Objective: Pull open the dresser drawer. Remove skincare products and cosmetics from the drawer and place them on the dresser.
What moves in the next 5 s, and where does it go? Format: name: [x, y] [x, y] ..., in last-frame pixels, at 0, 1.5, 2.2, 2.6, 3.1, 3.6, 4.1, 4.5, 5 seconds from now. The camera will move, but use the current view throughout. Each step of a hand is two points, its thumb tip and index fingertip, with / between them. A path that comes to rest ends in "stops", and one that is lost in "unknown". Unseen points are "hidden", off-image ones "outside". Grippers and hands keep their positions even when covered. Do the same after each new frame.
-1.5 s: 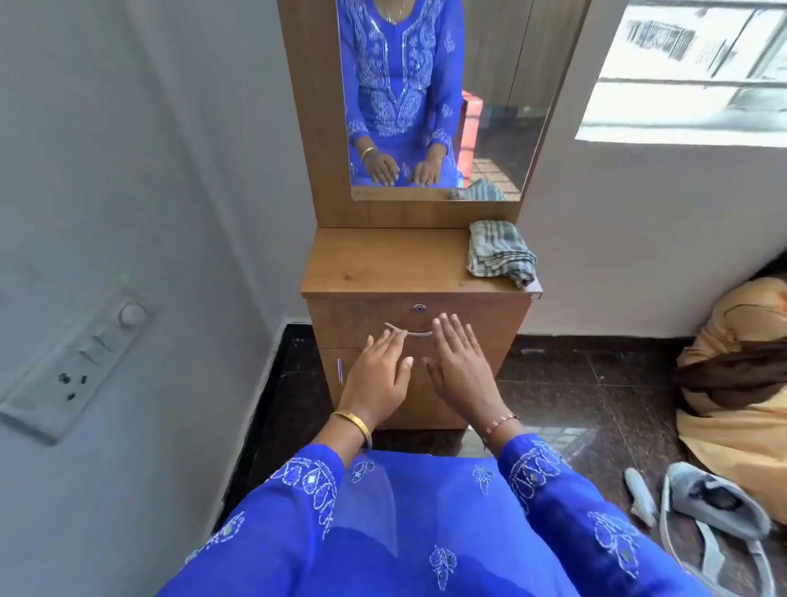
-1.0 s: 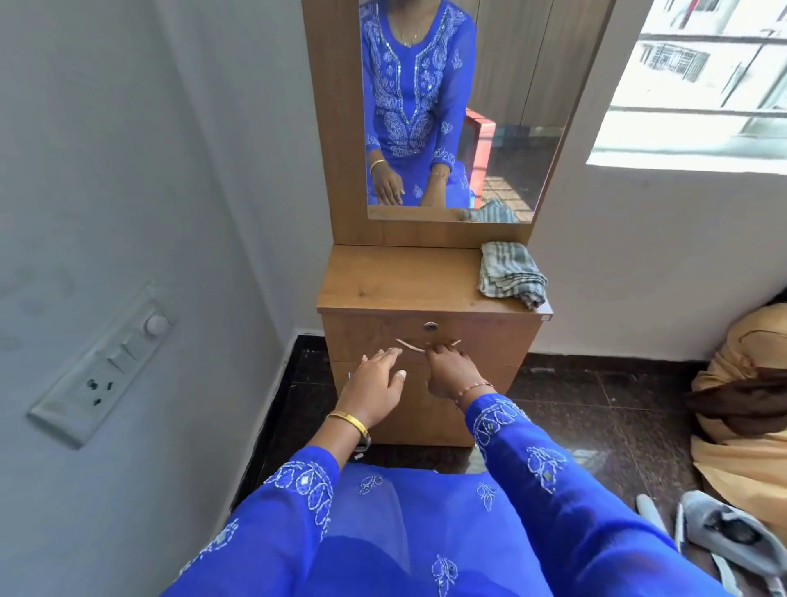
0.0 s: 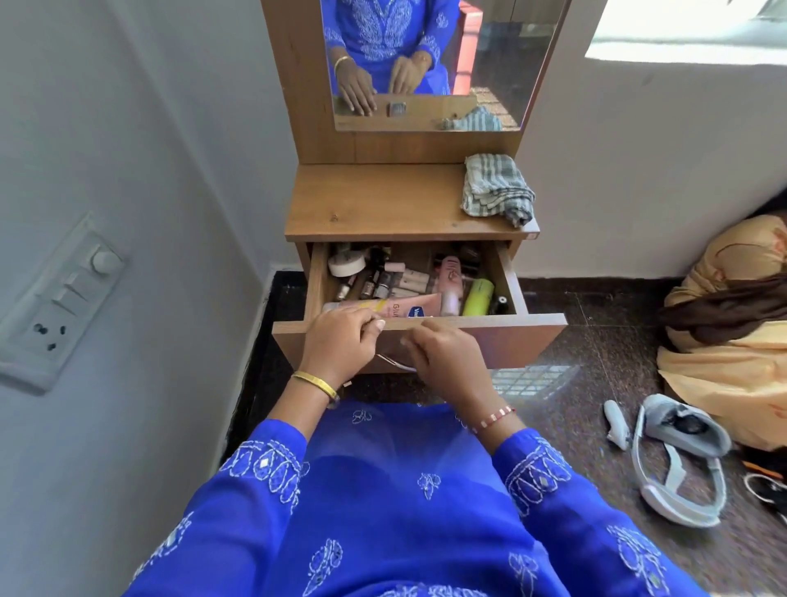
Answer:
wooden dresser drawer: [416, 314] [416, 344] stops
pink Vaseline tube: [396, 308] [390, 368] [380, 309] [373, 306] [331, 208] [322, 207] [317, 205] [320, 205] [313, 197]
small pink bottle: [450, 284] [450, 284] [456, 317] [438, 315] [376, 200] [342, 170] [340, 163] [344, 167] [347, 174]
left hand: [379, 315]/[377, 319] [384, 334]/[387, 331] [377, 328]/[359, 312] [380, 319]/[360, 311] [332, 203]/[319, 207] [317, 187]/[307, 206] [311, 173]/[302, 200] [300, 164]/[298, 199] [301, 194]/[306, 192]
right hand: [409, 338]/[417, 352] [410, 365]/[409, 352] [461, 314]/[463, 309] [439, 332]/[445, 307] [378, 217]/[392, 202] [347, 199]/[360, 193] [348, 198]/[353, 176] [342, 199]/[356, 179] [376, 221]/[378, 205]

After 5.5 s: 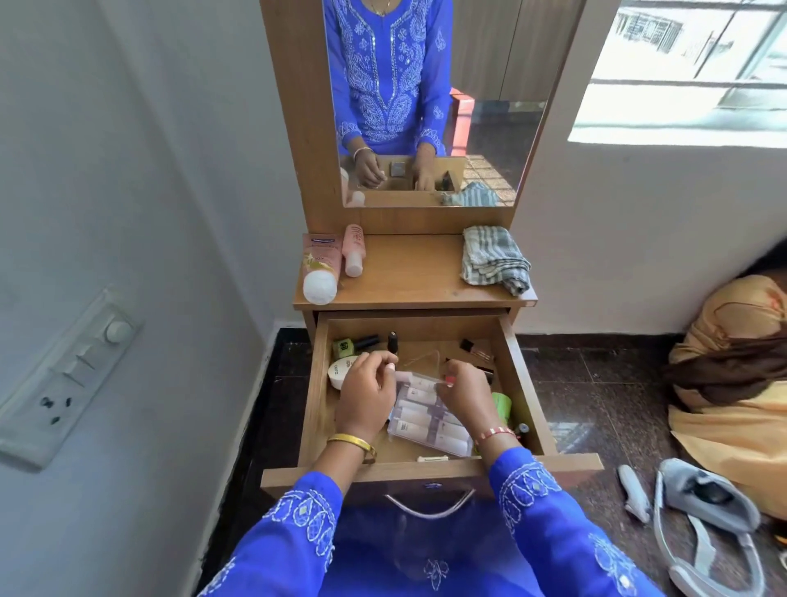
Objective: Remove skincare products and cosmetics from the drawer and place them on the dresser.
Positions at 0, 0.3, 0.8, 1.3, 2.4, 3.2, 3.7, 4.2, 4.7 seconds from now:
dark nail polish with pale pink cap: [401, 377] [399, 376] [399, 374] [385, 362] [378, 263] [371, 219] [369, 219] [369, 225] [369, 225]
slim orange bottle with black cap: [392, 345] [392, 345] [392, 345] [392, 345] [401, 270] [385, 228] stops
left hand: [388, 363]/[396, 361] [380, 370]/[389, 368] [381, 378]/[389, 363] [380, 366]/[381, 352] [380, 258]/[375, 256] [367, 211]/[371, 213] [363, 207]/[366, 194] [358, 262]/[368, 249] [317, 362]/[327, 347]
right hand: [441, 383]/[444, 376] [415, 385]/[417, 367] [412, 369]/[415, 369] [407, 349]/[402, 348] [407, 263]/[405, 253] [391, 212]/[385, 203] [399, 212]/[389, 200] [410, 289]/[404, 280] [378, 381]/[370, 365]

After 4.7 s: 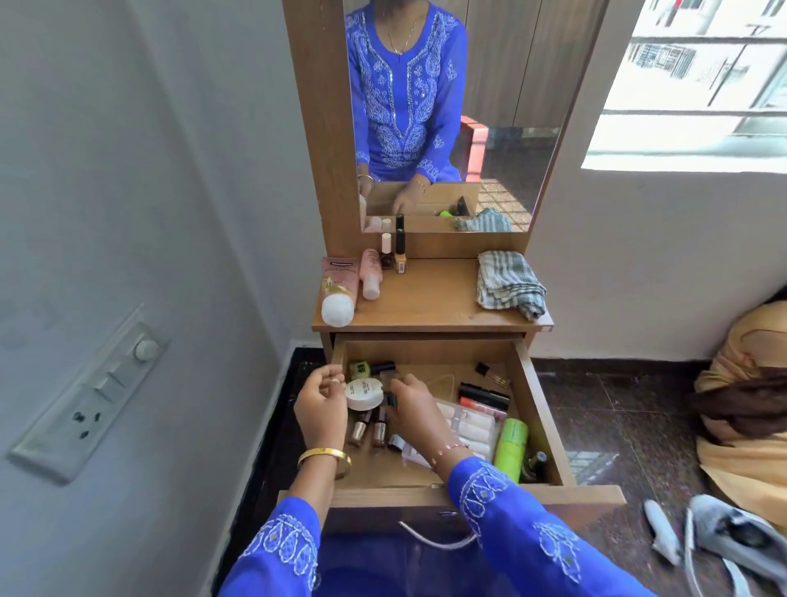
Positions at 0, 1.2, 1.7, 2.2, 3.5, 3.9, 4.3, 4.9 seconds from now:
round white jar: [364, 393] [360, 378] [335, 376] [336, 376] [403, 306] [428, 283] [439, 278] [437, 269]
beige nail polish with dark cap: [359, 427] [359, 427] [355, 438] [358, 435] [435, 303] [452, 258] [461, 250] [461, 248]
left hand: [334, 384]/[344, 369] [347, 372]/[346, 365] [319, 375]/[309, 366] [321, 376]/[312, 367] [392, 306]/[382, 296] [423, 280]/[413, 270] [431, 273]/[428, 270] [429, 278]/[419, 264]
right hand: [393, 404]/[386, 388] [374, 402]/[368, 377] [370, 431]/[356, 422] [367, 433]/[361, 405] [432, 304]/[434, 290] [459, 254]/[453, 247] [469, 246]/[465, 236] [475, 252]/[470, 234]

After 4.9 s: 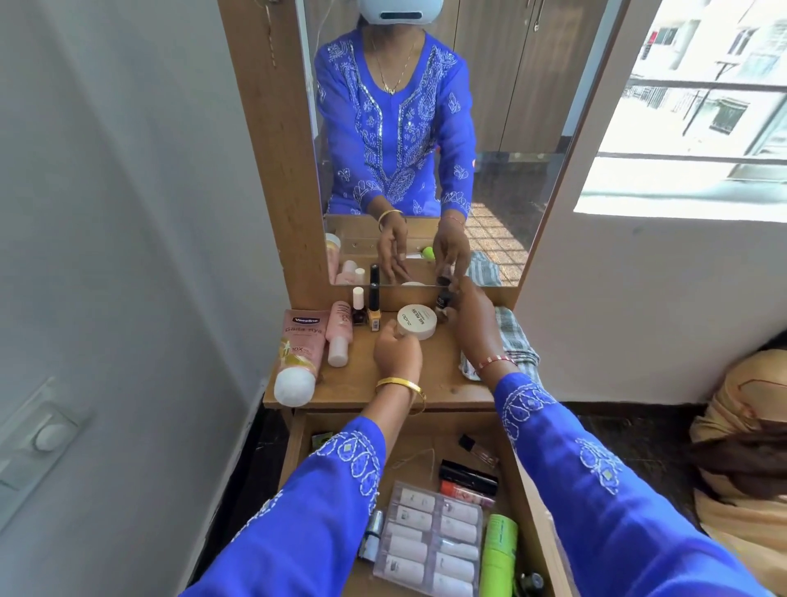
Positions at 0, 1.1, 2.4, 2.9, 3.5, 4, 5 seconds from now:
mauve nail polish with dark cap: hidden [351, 525] [352, 497] [359, 464] [426, 330] [445, 320] [447, 321]
silver-blue nail polish: [371, 537] [371, 535] [415, 495] [398, 470] [461, 319] [459, 307] [457, 312]
left hand: [406, 341]/[396, 321] [331, 518]/[355, 495] [360, 499]/[352, 500] [365, 470]/[361, 454] [433, 333]/[422, 319] [451, 326]/[444, 310] [348, 460]/[359, 448]
right hand: [459, 312]/[453, 290] [367, 566]/[362, 510] [418, 456]/[400, 481] [392, 461]/[390, 450] [464, 319]/[459, 301] [462, 310]/[458, 293] [423, 453]/[414, 452]

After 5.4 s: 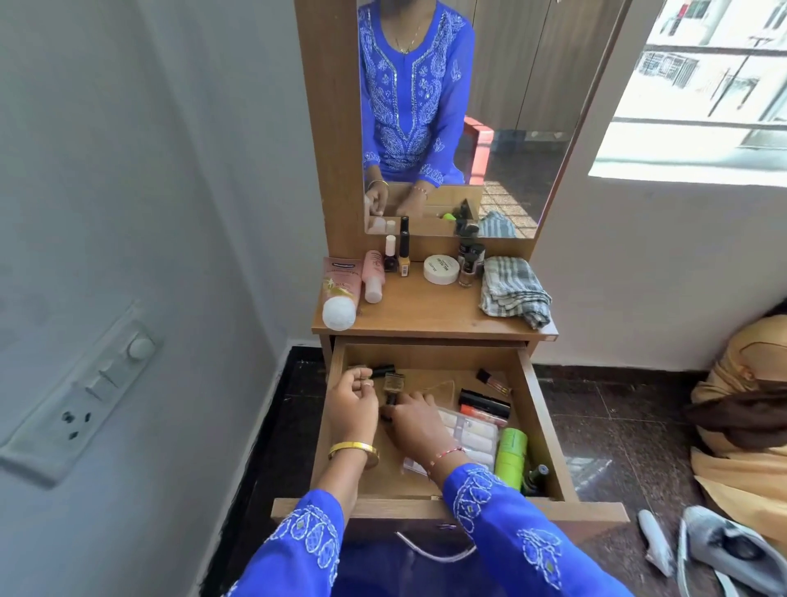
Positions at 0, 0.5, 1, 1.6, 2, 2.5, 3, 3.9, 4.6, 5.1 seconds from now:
square gold nail polish with black cap: [393, 388] [397, 393] [359, 371] [353, 376] [367, 373] [385, 258] [386, 249] [391, 266] stops
green nail polish with black cap: [376, 372] [376, 372] [375, 370] [371, 379] [398, 374] [406, 271] stops
left hand: [364, 384]/[372, 372] [390, 403]/[402, 377] [365, 378]/[355, 361] [365, 382]/[353, 370] [376, 377]/[365, 362] [394, 263]/[384, 252] [391, 251]/[388, 242] [400, 309]/[409, 302] [412, 401]/[424, 397] [414, 405]/[427, 403]
right hand: [391, 412]/[385, 408] [408, 390]/[402, 389] [397, 378]/[386, 367] [392, 386]/[388, 382] [401, 362]/[404, 354] [409, 260]/[414, 260] [405, 254]/[406, 251] [437, 329]/[433, 327] [489, 401]/[482, 395] [496, 404]/[492, 393]

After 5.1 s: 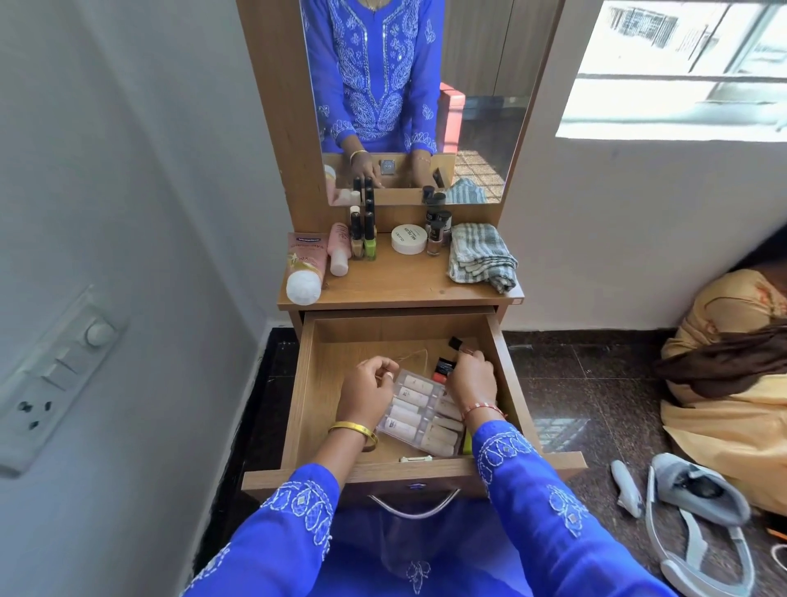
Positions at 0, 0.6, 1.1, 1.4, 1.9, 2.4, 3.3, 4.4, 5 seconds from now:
black cosmetic tube: [448, 368] [414, 359] [391, 355] [388, 354] [389, 357] [380, 354] [400, 286] [436, 241] [434, 240]
pink lip balm with red-orange cap: [440, 378] [442, 380] [443, 381] [441, 380] [426, 360] [432, 357] [438, 273] [451, 229] [447, 232]
left hand: [384, 373]/[398, 371] [404, 377]/[403, 363] [390, 369]/[392, 362] [385, 367]/[388, 360] [383, 369]/[384, 358] [368, 356]/[392, 363] [411, 298]/[408, 285] [439, 258]/[431, 244] [405, 283]/[413, 268]
right hand: [467, 368]/[463, 359] [421, 352]/[418, 354] [458, 367]/[457, 357] [439, 373]/[450, 372] [425, 359]/[422, 354] [433, 345]/[412, 345] [438, 268]/[435, 271] [457, 236]/[452, 225] [457, 284]/[454, 289]

